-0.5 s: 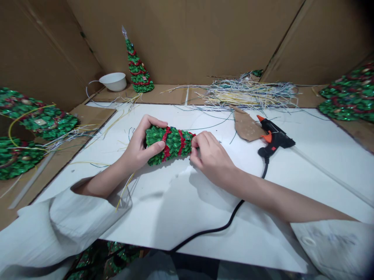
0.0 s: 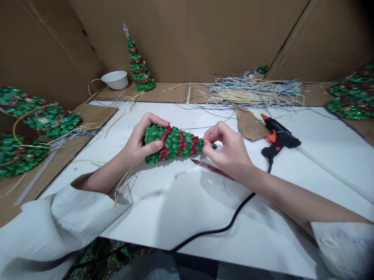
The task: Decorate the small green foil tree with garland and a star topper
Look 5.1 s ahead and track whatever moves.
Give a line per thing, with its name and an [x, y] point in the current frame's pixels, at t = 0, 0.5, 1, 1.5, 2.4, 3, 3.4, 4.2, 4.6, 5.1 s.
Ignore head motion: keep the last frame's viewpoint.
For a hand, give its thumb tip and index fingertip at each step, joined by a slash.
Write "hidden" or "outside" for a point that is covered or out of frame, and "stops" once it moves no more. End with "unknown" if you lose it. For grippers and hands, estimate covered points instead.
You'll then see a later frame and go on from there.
small green foil tree with red garland and star: [174, 145] [173, 144] [172, 144] [177, 127] [171, 121] [171, 119] [172, 118] [168, 117] [171, 118] [171, 118]
thin red craft knife: [213, 169] [213, 169] [213, 169] [213, 169] [207, 170] [190, 126] hidden hidden hidden hidden
left hand: [164, 143]/[166, 127] [159, 140]/[163, 124] [158, 138]/[162, 124] [167, 149]/[164, 115] [178, 143]/[162, 114] [179, 141]/[160, 115] stops
right hand: [207, 144]/[212, 143] [222, 124]/[218, 120] [206, 156]/[207, 148] [215, 104]/[215, 108] [213, 174]/[212, 171] [196, 130]/[188, 124] [199, 131]/[185, 123] [202, 139]/[178, 123] [199, 133]/[183, 122] [200, 132]/[183, 122]

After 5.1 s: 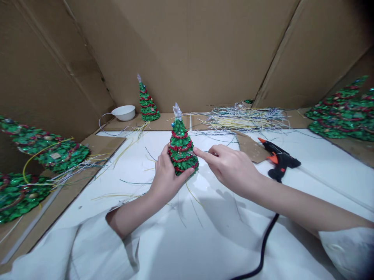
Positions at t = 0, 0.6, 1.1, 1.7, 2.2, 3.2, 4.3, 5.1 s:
thin red craft knife: hidden hidden hidden hidden [214, 164] [213, 165] [212, 166] [203, 161]
right hand: [212, 159]/[194, 150] [212, 159]/[195, 151] [214, 159]/[196, 152] [211, 160]/[196, 152] [207, 162]/[192, 155] [207, 164]/[196, 159] stops

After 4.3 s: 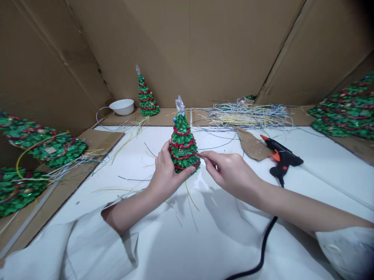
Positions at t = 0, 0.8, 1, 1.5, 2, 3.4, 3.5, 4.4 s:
thin red craft knife: [214, 163] [205, 158] [207, 157] [206, 158] [205, 155] hidden hidden hidden
left hand: [194, 167]/[174, 139] [196, 168]/[174, 140] [196, 168]/[175, 140] [196, 168]/[175, 140] [196, 169]/[175, 141] [192, 169]/[181, 135] stops
right hand: [207, 161]/[199, 158] [206, 161]/[199, 158] [209, 160]/[204, 160] [210, 161]/[204, 159] [214, 160]/[209, 160] [199, 140]/[199, 147] [200, 142]/[200, 149] [197, 143]/[198, 150]

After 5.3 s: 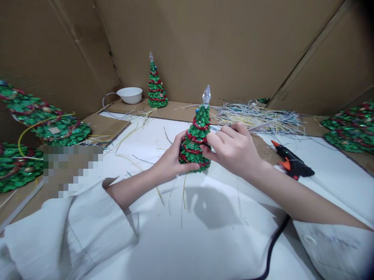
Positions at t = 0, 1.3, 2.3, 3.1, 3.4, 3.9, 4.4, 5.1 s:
right hand: [204, 140]/[209, 145] [214, 139]/[214, 150] [205, 140]/[213, 146] [202, 140]/[211, 145] [199, 142]/[212, 144] [203, 144]/[214, 145] [207, 142]/[212, 148] [203, 139]/[211, 144]

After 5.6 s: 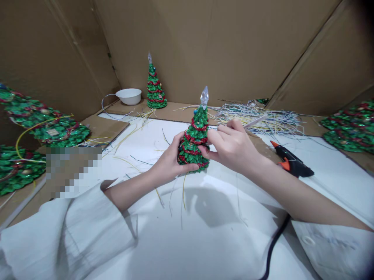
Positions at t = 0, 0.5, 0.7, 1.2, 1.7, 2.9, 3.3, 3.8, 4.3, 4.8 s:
thin red craft knife: [247, 127] [249, 127] [249, 127] [251, 129] [252, 130] [251, 132] [251, 131] [251, 131] [253, 134] [253, 135]
right hand: [201, 141]/[210, 144] [204, 141]/[213, 144] [202, 144]/[212, 146] [206, 143]/[215, 151] [208, 143]/[213, 151] [205, 147]/[216, 151] [208, 143]/[215, 153] [204, 148]/[216, 152] [204, 147]/[216, 154] [209, 145]/[216, 156]

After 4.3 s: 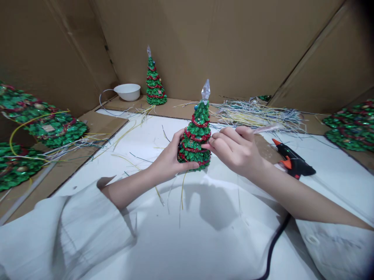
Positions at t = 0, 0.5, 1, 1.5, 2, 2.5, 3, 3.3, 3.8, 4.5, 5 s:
thin red craft knife: [256, 131] [256, 132] [257, 133] [258, 134] [260, 143] [260, 145] [264, 150] [266, 152] [265, 153] [268, 160] [266, 156]
left hand: [201, 167]/[191, 129] [201, 167]/[191, 128] [200, 168]/[191, 129] [201, 168]/[191, 129] [201, 169]/[184, 133] stops
right hand: [205, 145]/[217, 152] [210, 142]/[217, 154] [203, 146]/[216, 152] [214, 143]/[216, 150] [213, 147]/[219, 156] [213, 148]/[218, 156] [212, 148]/[217, 159] [215, 147]/[218, 159] [215, 146]/[219, 159] [224, 149]/[218, 160] [220, 146]/[218, 158]

